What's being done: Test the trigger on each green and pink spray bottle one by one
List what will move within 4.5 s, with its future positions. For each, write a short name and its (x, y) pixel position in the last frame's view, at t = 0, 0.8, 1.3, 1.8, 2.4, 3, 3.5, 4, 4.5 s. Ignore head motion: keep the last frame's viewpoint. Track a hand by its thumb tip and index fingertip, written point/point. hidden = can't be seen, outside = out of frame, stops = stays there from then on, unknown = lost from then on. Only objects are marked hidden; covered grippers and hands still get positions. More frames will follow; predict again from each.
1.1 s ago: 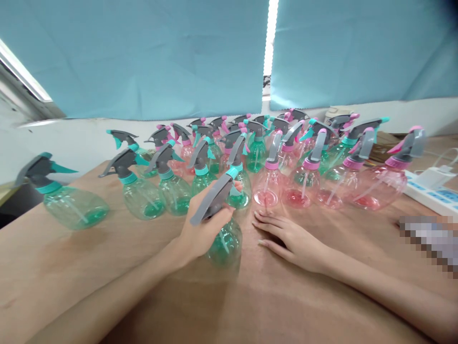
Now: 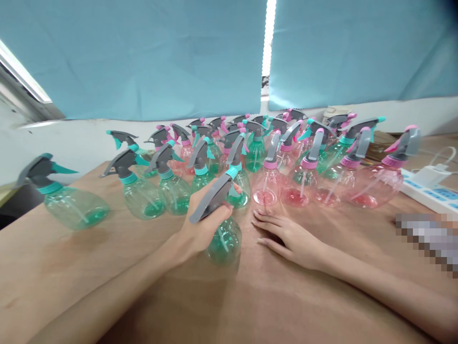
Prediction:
green spray bottle with grey trigger head: (221, 225) (222, 225) (226, 224) (226, 224) (194, 239) (79, 238) (97, 215) (106, 206) (105, 196)
green spray bottle with grey trigger head: (137, 189) (137, 189) (137, 189) (137, 189) (137, 189) (137, 189) (137, 189) (140, 199) (122, 217)
left hand: (233, 209)/(239, 197) (231, 208)/(236, 201) (237, 204)/(237, 185) (240, 208)/(235, 183) (202, 248)/(202, 221) (78, 239)/(83, 222) (99, 214)/(96, 208) (106, 204)/(103, 198) (87, 218)/(85, 209)
right hand: (261, 243)/(250, 223) (261, 243)/(250, 223) (261, 243)/(251, 223) (261, 242)/(251, 222) (264, 237)/(258, 226) (121, 217)/(132, 196) (120, 207)/(141, 181) (122, 198)/(142, 184) (103, 221)/(129, 209)

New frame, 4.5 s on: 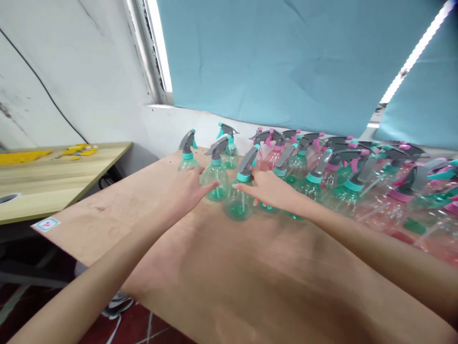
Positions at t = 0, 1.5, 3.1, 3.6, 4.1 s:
green spray bottle with grey trigger head: (242, 188) (377, 229) (371, 228) (366, 225) hidden
left hand: (221, 180)/(209, 172) (388, 211)/(398, 205) (385, 212)/(400, 209) (387, 211)/(399, 197) unknown
right hand: (235, 186)/(243, 184) (368, 262)/(347, 240) stops

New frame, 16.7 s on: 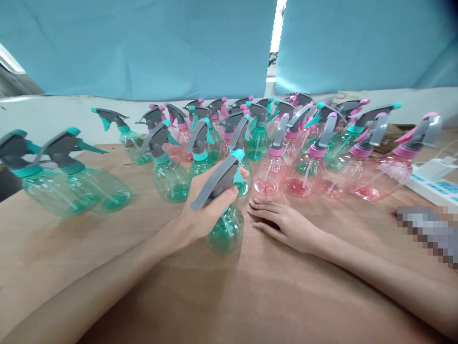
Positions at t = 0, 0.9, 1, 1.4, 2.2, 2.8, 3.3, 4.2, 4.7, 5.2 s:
green spray bottle with grey trigger head: (222, 209) (224, 209) (225, 209) (222, 223) (121, 193) (129, 179) (130, 175) stops
green spray bottle with grey trigger head: (167, 170) (167, 170) (167, 170) (167, 170) (167, 170) (168, 176) (168, 178) (228, 235) (239, 213) (238, 212)
left hand: (234, 188)/(245, 181) (239, 187)/(243, 174) (239, 192)/(240, 179) (238, 220)/(233, 208) (125, 181)/(128, 180) (136, 167)/(131, 158) (114, 200)/(89, 174) (242, 214)/(247, 193) (253, 198)/(264, 179) (251, 196)/(254, 194)
right hand: (258, 226)/(246, 215) (257, 227)/(247, 215) (257, 226)/(247, 214) (248, 229)/(241, 221) (151, 187)/(172, 161) (144, 188)/(169, 166) (144, 193)/(169, 167) (215, 279)/(224, 227) (260, 219)/(247, 211) (257, 221)/(245, 216)

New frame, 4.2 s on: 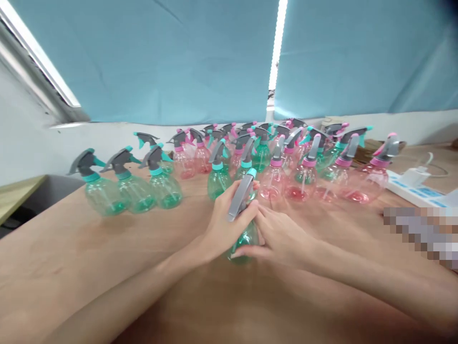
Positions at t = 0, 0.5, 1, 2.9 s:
green spray bottle with grey trigger head: (243, 222) (251, 204) (250, 202) (246, 204)
left hand: (254, 202)/(257, 188) (261, 192)/(269, 179) (259, 190)/(262, 188) (256, 192)/(258, 192)
right hand: (235, 251)/(239, 217) (267, 217)/(256, 211) (264, 219)/(254, 215) (264, 219)/(253, 214)

